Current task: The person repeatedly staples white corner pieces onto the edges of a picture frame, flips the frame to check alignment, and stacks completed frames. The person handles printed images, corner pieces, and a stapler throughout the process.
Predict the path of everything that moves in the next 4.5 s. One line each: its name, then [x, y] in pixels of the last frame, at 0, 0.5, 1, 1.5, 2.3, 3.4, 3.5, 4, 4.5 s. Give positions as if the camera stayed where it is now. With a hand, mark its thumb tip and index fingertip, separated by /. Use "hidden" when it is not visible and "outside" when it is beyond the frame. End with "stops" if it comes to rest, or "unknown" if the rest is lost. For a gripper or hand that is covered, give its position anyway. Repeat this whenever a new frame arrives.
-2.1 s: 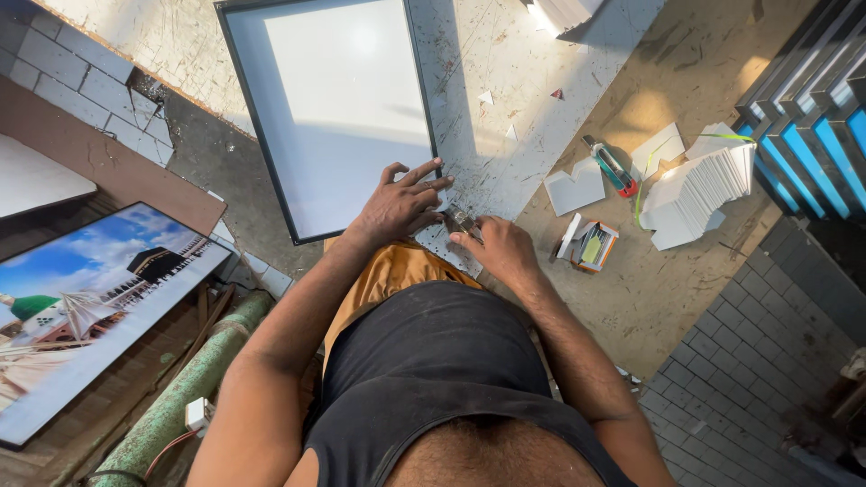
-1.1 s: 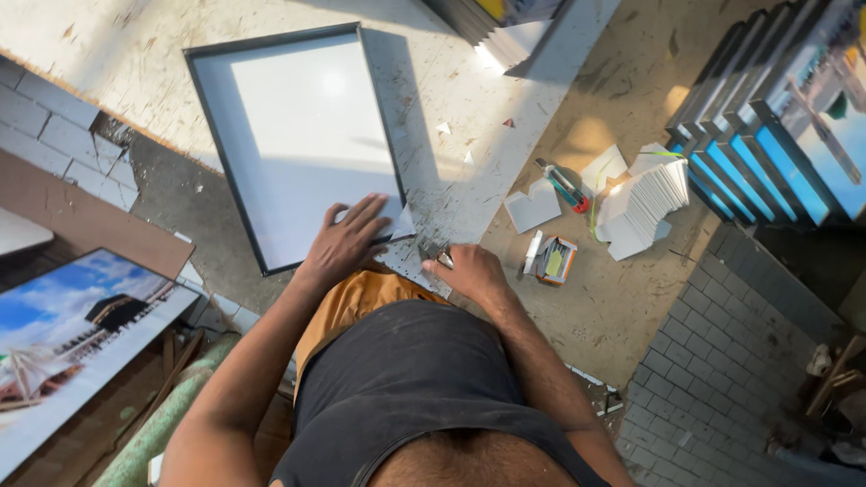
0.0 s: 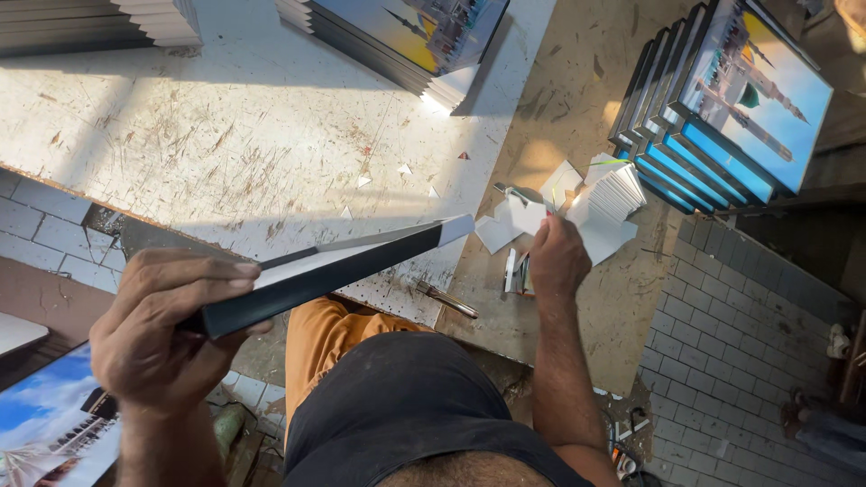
black picture frame with white backing: [318, 271] [277, 282] [266, 277] [284, 279] [277, 197] [294, 216] [297, 219] [287, 217] [270, 210]
metal stapler: [445, 299] [445, 299] [445, 299] [445, 299] [445, 299] [423, 266] [422, 267] [436, 277] [442, 292]
white card corner piece: [457, 227] [107, 294] [121, 291] [135, 269] [421, 161] [379, 139] [379, 140] [375, 139] [370, 133]
white card corner piece: [528, 214] [461, 247] [404, 265] [406, 286] [414, 222] hidden hidden [404, 255] [400, 249]
white card corner piece: [495, 230] [495, 230] [495, 230] [495, 230] [495, 230] [495, 230] [495, 230] [495, 230] [520, 221]
left hand: [270, 311]/[232, 284] [405, 293]/[372, 229] [399, 285]/[371, 270] [398, 307]/[378, 277] [401, 248]/[392, 224] [410, 273]/[401, 265] [413, 273]/[404, 264] [355, 289]/[345, 263] [197, 300]/[198, 295]
right hand: [544, 221]/[547, 222] [500, 269]/[522, 251] [454, 266]/[465, 250] [431, 298]/[440, 271] [451, 273]/[469, 254] [417, 280]/[437, 286] [416, 279]/[436, 285] [426, 295]/[451, 296] [505, 251]/[523, 245]

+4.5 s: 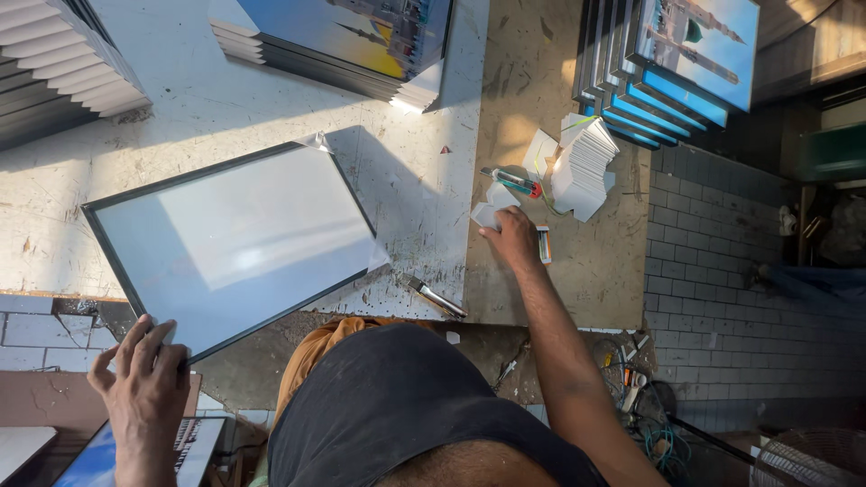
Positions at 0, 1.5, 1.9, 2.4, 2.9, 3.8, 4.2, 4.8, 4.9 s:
black picture frame with white backing: [233, 246] [241, 283] [241, 281] [215, 297] [214, 248] [248, 225] stops
metal stapler: [437, 298] [437, 298] [437, 298] hidden hidden [402, 277] [390, 276] [424, 284] [434, 285]
white card corner piece: [318, 142] hidden hidden hidden hidden [116, 186] [123, 179] stops
white card corner piece: [377, 256] outside outside [37, 302] [377, 165] [257, 116] [262, 111] [266, 105] [269, 111]
white card corner piece: [492, 207] [287, 298] [297, 308] [375, 319] [314, 224] [366, 268] stops
left hand: [181, 358]/[180, 353] [306, 261]/[252, 225] [317, 281]/[287, 266] [344, 324]/[320, 257] [286, 255]/[261, 224] [374, 279]/[363, 273] [378, 278]/[368, 272] [324, 313]/[306, 292] [282, 333]/[271, 323]
right hand: [482, 230]/[498, 220] [362, 246]/[381, 228] [360, 267]/[372, 237] [328, 253]/[319, 280] [399, 250]/[415, 230] [399, 288]/[423, 285] [385, 284]/[406, 280] [413, 289]/[442, 286] [429, 278]/[456, 281]

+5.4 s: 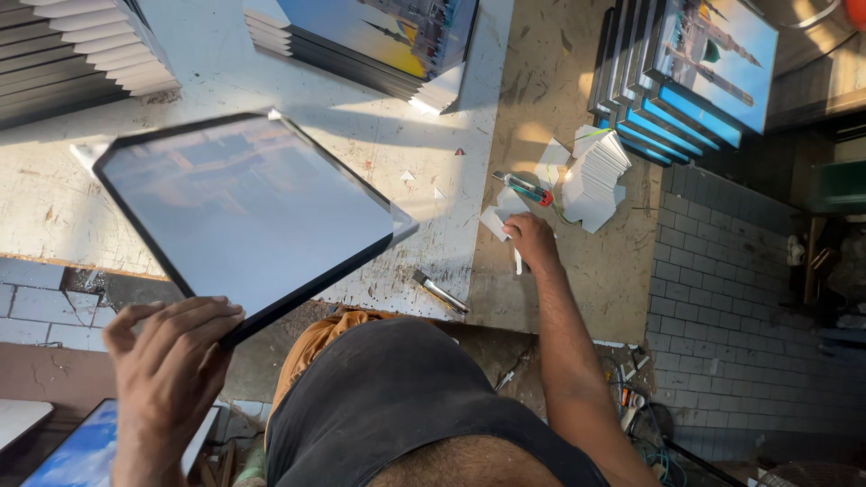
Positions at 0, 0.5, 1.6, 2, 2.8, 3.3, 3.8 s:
black picture frame with white backing: [246, 216] [270, 319] [250, 330] [297, 302] [251, 242] stops
metal stapler: [440, 292] [440, 292] [440, 292] [427, 285] [411, 275] [410, 268] [398, 265]
white card corner piece: [89, 154] [42, 364] hidden hidden [199, 361] [200, 356] [192, 352]
white card corner piece: [276, 115] hidden hidden hidden [103, 231] [109, 229] [100, 222]
white card corner piece: [403, 225] [442, 280] [55, 370] [161, 297] [297, 138] [306, 142] [308, 138]
white card corner piece: [502, 216] [505, 179] [297, 413] [523, 316] [385, 239] [381, 252] [375, 251]
left hand: [230, 336]/[228, 324] [281, 327]/[254, 282] [371, 334]/[351, 312] [414, 333]/[412, 270] [375, 257]/[370, 251] [385, 271]/[372, 263] [383, 270]/[370, 267]
right hand: [502, 229]/[507, 223] [538, 195]/[541, 192] [414, 314]/[421, 280] [408, 273]/[401, 300] [417, 284]/[431, 276] [412, 278]/[430, 273] [389, 277]/[410, 275]

